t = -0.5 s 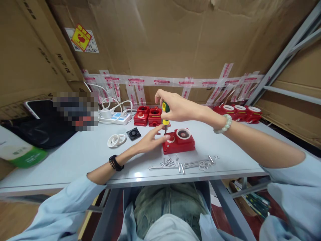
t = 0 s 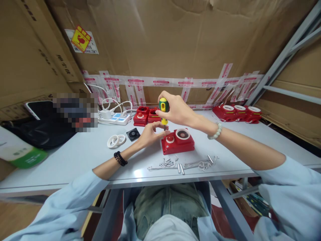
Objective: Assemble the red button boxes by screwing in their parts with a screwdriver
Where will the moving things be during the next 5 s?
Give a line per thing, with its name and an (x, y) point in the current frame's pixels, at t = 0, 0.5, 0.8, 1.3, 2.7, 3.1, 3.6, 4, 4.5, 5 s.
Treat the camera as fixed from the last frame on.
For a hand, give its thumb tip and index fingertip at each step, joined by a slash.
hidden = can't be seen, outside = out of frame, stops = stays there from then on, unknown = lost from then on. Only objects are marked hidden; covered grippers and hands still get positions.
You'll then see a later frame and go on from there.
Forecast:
green and yellow screwdriver: (164, 112) (164, 112) (168, 113) (165, 112) (181, 105) (172, 117) (171, 120) stops
left hand: (169, 130)/(168, 130) (168, 130)/(169, 129) (169, 130)/(166, 131) (167, 130)/(166, 129) (170, 165)/(168, 162) (164, 146)/(164, 134) (150, 162)/(153, 156) (148, 167)/(149, 160) (145, 163)/(147, 164) (166, 159)/(167, 161)
right hand: (159, 111)/(161, 104) (160, 112)/(164, 105) (159, 114)/(166, 111) (160, 118)/(164, 115) (170, 105)/(175, 99) (161, 119)/(169, 115) (159, 124)/(168, 119) stops

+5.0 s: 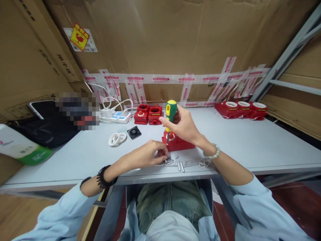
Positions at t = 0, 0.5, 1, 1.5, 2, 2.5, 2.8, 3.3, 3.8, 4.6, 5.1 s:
green and yellow screwdriver: (170, 117) (169, 119) (170, 119) (169, 120) (166, 122) (169, 124) (167, 123) (166, 123) (165, 121) stops
left hand: (165, 156)/(166, 158) (174, 150)/(173, 134) (172, 149)/(171, 139) (172, 149)/(173, 136) (173, 149)/(174, 134) (172, 149)/(173, 135) (172, 149)/(173, 136) (172, 149)/(173, 135) (170, 144)/(173, 130) (171, 138)/(170, 139) (172, 139)/(170, 138)
right hand: (158, 122)/(167, 117) (158, 118)/(170, 119) (157, 117)/(164, 109) (156, 111)/(170, 115) (151, 113)/(172, 115) (162, 115)/(170, 116) (163, 120)/(169, 116) (160, 120)/(162, 115) (159, 118)/(157, 116) (160, 116)/(157, 110) (159, 118)/(157, 109)

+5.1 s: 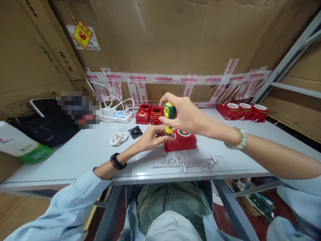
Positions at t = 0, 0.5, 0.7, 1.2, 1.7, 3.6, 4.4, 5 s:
green and yellow screwdriver: (170, 119) (168, 118) (169, 118) (171, 115) (173, 114) (196, 106) stops
left hand: (175, 139)/(173, 138) (175, 140)/(170, 139) (175, 140)/(172, 138) (174, 139)/(172, 138) (170, 142)/(167, 141) (166, 159)/(164, 157) (153, 166)/(151, 168) (152, 158)/(150, 157)
right hand: (163, 118)/(161, 109) (163, 118)/(162, 109) (163, 118)/(162, 108) (163, 115)/(166, 106) (163, 115)/(170, 107) (187, 101)/(192, 96) stops

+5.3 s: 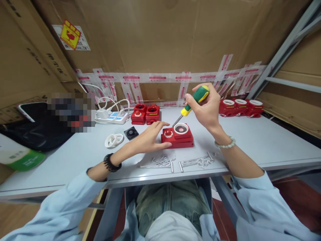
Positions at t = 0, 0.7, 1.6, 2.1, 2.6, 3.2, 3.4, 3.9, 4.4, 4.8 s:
green and yellow screwdriver: (193, 102) (195, 105) (201, 101) (199, 101) (199, 101) (191, 108) (187, 112) (185, 114) (186, 121) (184, 115)
red button box cover: (177, 135) (170, 125) (179, 102) (178, 103) (178, 103) (170, 114) (168, 121) (165, 114) (170, 120) (167, 114)
white plastic ring: (181, 129) (171, 118) (186, 96) (185, 96) (184, 96) (175, 106) (170, 115) (158, 112) stops
black button module with red center: (181, 129) (181, 129) (174, 132) (114, 126) (116, 126) (121, 131) (124, 134) stops
left hand: (171, 144)/(170, 126) (165, 136)/(164, 119) (178, 134)/(178, 129) (124, 129)/(120, 127) (124, 129)/(123, 122) (155, 127)/(150, 106) (173, 132)/(174, 106) (168, 124)/(163, 101) (163, 121)/(164, 104) (159, 116)/(162, 105)
right hand: (184, 96)/(190, 89) (176, 110)/(180, 101) (183, 104)/(189, 95) (181, 104)/(188, 96) (181, 105)/(187, 97) (174, 116)/(177, 102) (171, 127)/(171, 102) (169, 124)/(167, 106) (171, 119)/(167, 114) (167, 131)/(171, 102)

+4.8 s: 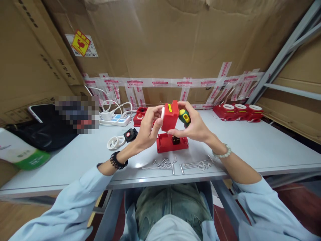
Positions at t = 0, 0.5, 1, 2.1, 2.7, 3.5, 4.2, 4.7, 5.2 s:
green and yellow screwdriver: (185, 118) (182, 119) (184, 119) (183, 121) (180, 123) (184, 119) (184, 119) (191, 114) (192, 116)
red button box cover: hidden (169, 119) (168, 119) (167, 120) (165, 123) (174, 117) (177, 116) (181, 120) (176, 138)
white plastic ring: (162, 116) (162, 117) (163, 117) (162, 118) (160, 120) (120, 132) (111, 139) stops
left hand: (162, 119)/(165, 109) (160, 110)/(163, 125) (165, 116)/(162, 121) (158, 113)/(157, 124) (161, 115)/(162, 115) (128, 133)/(125, 129) (121, 138)/(124, 126) (170, 133)/(169, 108) (170, 149)/(174, 128)
right hand: (169, 133)/(173, 106) (177, 121)/(169, 109) (174, 127)/(172, 109) (173, 128)/(172, 108) (173, 126)/(168, 111) (176, 124)/(176, 105) (174, 126)/(175, 105) (176, 128)/(180, 101) (180, 127)/(179, 114)

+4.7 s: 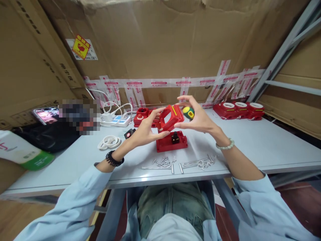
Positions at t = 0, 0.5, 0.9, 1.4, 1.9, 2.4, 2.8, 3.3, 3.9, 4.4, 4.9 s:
green and yellow screwdriver: (189, 114) (190, 115) (192, 115) (186, 117) (173, 119) (188, 109) (229, 107) (226, 114) (176, 128) (188, 122) (184, 125)
red button box cover: hidden (173, 137) (173, 124) (172, 115) (163, 117) (162, 113) stops
red button box base: (172, 142) (174, 145) (175, 131) (173, 122) (164, 124) (162, 120) (162, 120) (162, 120) (162, 120) (162, 120) hidden
red button box with white ring: (225, 110) (225, 110) (225, 110) (225, 110) (225, 110) (225, 110) (225, 111) (214, 119) (160, 133) (159, 129) (156, 126)
left hand: (169, 133)/(167, 108) (169, 149)/(173, 128) (172, 133)/(170, 116) (178, 123)/(170, 108) (150, 126)/(153, 111) (151, 124)/(151, 110) (141, 139)/(140, 126) (147, 139)/(146, 128) (164, 145)/(165, 119) (163, 140)/(161, 120) (162, 136)/(159, 116)
right hand: (174, 128)/(178, 101) (178, 126)/(178, 114) (179, 123)/(180, 113) (180, 123)/(179, 115) (169, 126)/(168, 113) (182, 113)/(184, 105) (222, 110)/(230, 106) (217, 121)/(222, 111) (170, 141)/(166, 125) (178, 126)/(180, 128) (176, 130)/(177, 133)

